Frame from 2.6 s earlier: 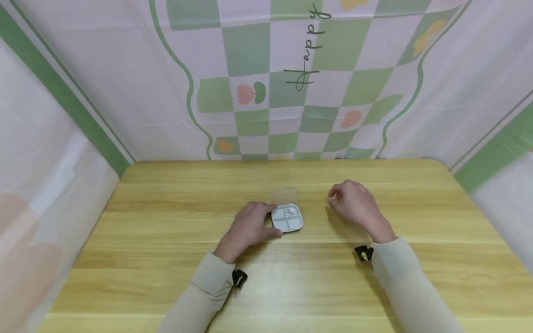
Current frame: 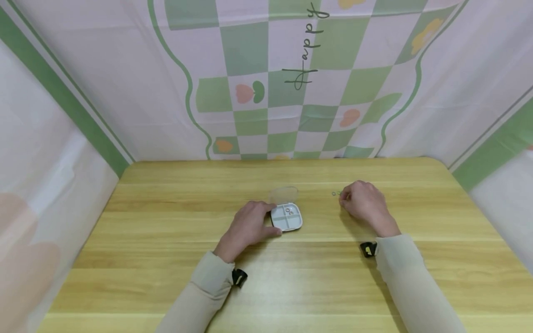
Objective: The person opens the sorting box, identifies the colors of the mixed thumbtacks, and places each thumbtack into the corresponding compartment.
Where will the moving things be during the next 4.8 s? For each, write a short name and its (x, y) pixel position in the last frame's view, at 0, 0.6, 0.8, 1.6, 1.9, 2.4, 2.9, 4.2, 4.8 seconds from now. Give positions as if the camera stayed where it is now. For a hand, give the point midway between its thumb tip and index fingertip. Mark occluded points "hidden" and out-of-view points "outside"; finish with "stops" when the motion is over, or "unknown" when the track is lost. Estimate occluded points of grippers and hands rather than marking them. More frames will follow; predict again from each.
orange thumbtack: (341, 197) (340, 195) (339, 195) (329, 197) (323, 200) (310, 206) (298, 214) (292, 221) (293, 221)
right hand: (352, 201) (352, 199) (351, 199) (341, 201) (333, 203) (321, 209) (309, 215) (303, 222) (305, 221)

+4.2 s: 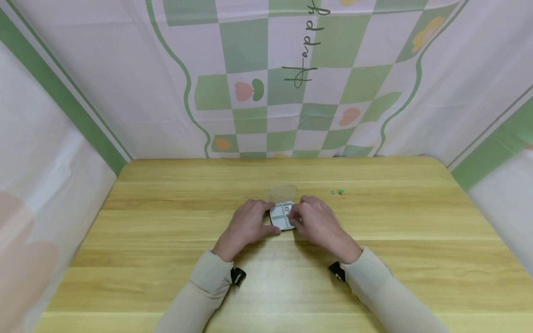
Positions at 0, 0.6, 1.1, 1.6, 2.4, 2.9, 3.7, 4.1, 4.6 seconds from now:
right hand: (302, 221) (304, 220) (311, 214) (322, 207) (341, 199) (351, 196) (354, 199) stops

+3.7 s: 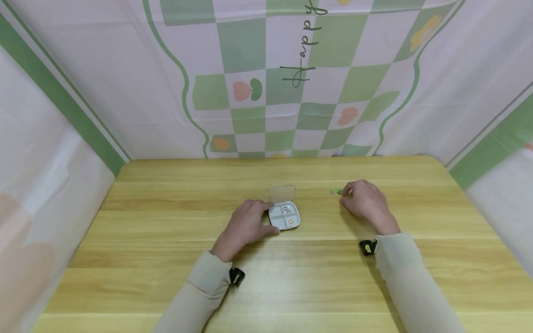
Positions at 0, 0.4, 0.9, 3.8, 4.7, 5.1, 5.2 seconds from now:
orange thumbtack: (341, 196) (341, 196) (342, 196) (288, 216) stops
right hand: (353, 198) (353, 200) (354, 200) (301, 215) stops

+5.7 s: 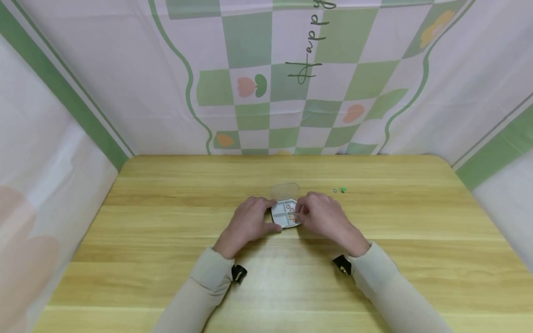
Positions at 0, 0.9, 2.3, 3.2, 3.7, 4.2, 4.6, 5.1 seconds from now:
green thumbtack: (335, 190) hidden (335, 193) (335, 195) (336, 196) (334, 193) (330, 192) (321, 194)
right hand: (308, 216) (337, 196) (346, 198) (347, 200) (347, 199) (345, 197) (342, 195) (332, 197)

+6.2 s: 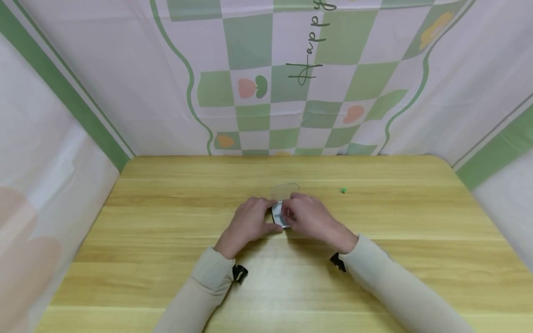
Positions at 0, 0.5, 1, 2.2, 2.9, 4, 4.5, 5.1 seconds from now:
right hand: (297, 217) (296, 220) (296, 220) (330, 197) (348, 191) (353, 199) stops

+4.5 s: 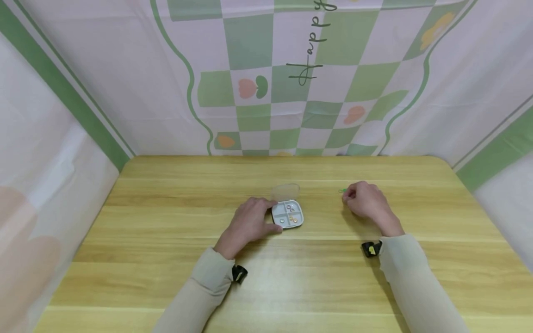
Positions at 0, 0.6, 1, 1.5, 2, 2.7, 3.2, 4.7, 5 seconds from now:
green thumbtack: (345, 195) (346, 196) (348, 197) (350, 200) (349, 202) (350, 203) (347, 202) (338, 190) (330, 191)
right hand: (356, 200) (357, 199) (360, 199) (363, 200) (361, 203) (361, 205) (359, 202) (349, 192) (342, 194)

